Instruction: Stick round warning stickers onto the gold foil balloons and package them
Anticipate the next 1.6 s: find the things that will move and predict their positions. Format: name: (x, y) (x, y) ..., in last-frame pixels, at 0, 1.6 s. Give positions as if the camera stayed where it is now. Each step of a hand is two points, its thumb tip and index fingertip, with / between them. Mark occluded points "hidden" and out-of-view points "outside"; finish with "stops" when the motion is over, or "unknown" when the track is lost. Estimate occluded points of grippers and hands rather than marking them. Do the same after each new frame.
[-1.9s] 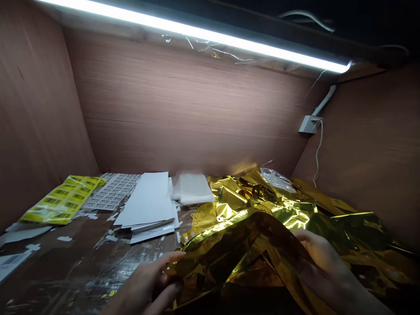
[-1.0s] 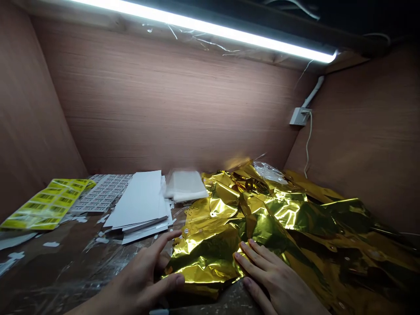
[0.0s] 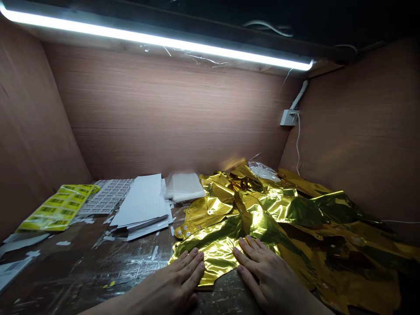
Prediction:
gold foil balloon: (215, 256) (199, 264)
left hand: (190, 299)/(213, 270) (182, 285)/(197, 275)
right hand: (243, 267)/(230, 250) (208, 272)/(195, 273)

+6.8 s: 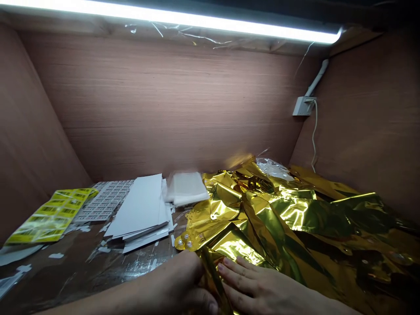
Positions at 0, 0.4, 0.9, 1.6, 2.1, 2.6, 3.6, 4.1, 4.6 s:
gold foil balloon: (214, 280) (220, 289) (226, 293) (205, 309) outside outside (214, 294) (198, 278) (198, 273)
left hand: outside/(215, 311) (210, 286)/(210, 259) (221, 299)/(227, 288) (192, 303)/(197, 309) (204, 305)/(213, 308) unknown
right hand: outside/(216, 290) outside/(215, 294) (238, 282)/(222, 250) outside/(211, 313) outside outside (210, 296)/(211, 295) (205, 269)/(207, 271) (202, 256)/(209, 261)

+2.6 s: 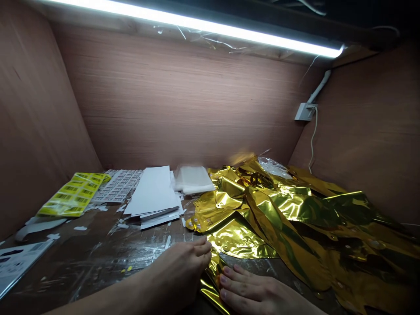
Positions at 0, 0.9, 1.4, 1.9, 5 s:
gold foil balloon: (213, 282) (221, 265) (209, 250) (211, 243) (205, 264)
white printed packaging card: (152, 190) (152, 190) (156, 191) (156, 189) (192, 232)
right hand: (241, 309)/(215, 298) (219, 263)/(219, 263) (215, 243)/(216, 245) (214, 231)/(219, 236) (216, 260)/(204, 245)

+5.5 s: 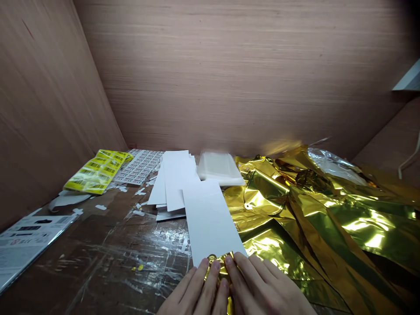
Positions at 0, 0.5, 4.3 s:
gold foil balloon: (223, 282) (221, 284) (229, 288)
right hand: (242, 278)/(227, 261) (239, 271)/(225, 258) outside

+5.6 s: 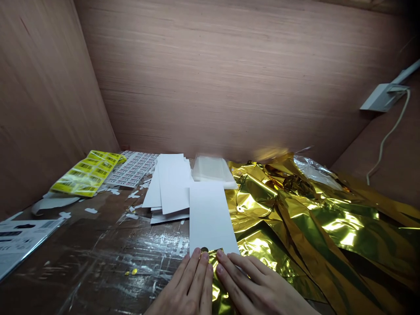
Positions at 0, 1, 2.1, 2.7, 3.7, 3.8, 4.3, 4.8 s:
white printed packaging card: (213, 233) (215, 239) (219, 280) (222, 287) (243, 219) (245, 220) (244, 219) (238, 243)
left hand: (207, 290)/(213, 265) (198, 290)/(212, 261) (195, 301)/(223, 283) (210, 291)/(198, 261) (227, 231)/(235, 219) (227, 229)/(235, 220) (226, 213)/(227, 213) (208, 220)/(213, 216)
right hand: (232, 283)/(217, 269) (238, 246)/(224, 222) outside/(238, 277) (230, 306)/(208, 230) (257, 229)/(238, 220) (257, 231)/(239, 224) (257, 230)/(240, 228) (250, 251)/(243, 252)

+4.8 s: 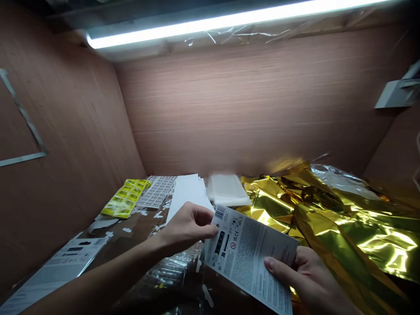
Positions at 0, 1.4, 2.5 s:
white printed packaging card: (249, 257) (246, 283) (238, 305)
left hand: (219, 235)/(224, 232) (213, 282)/(208, 277) (183, 270)/(180, 278)
right hand: (261, 266)/(257, 269) (274, 284)/(251, 275) outside/(236, 294)

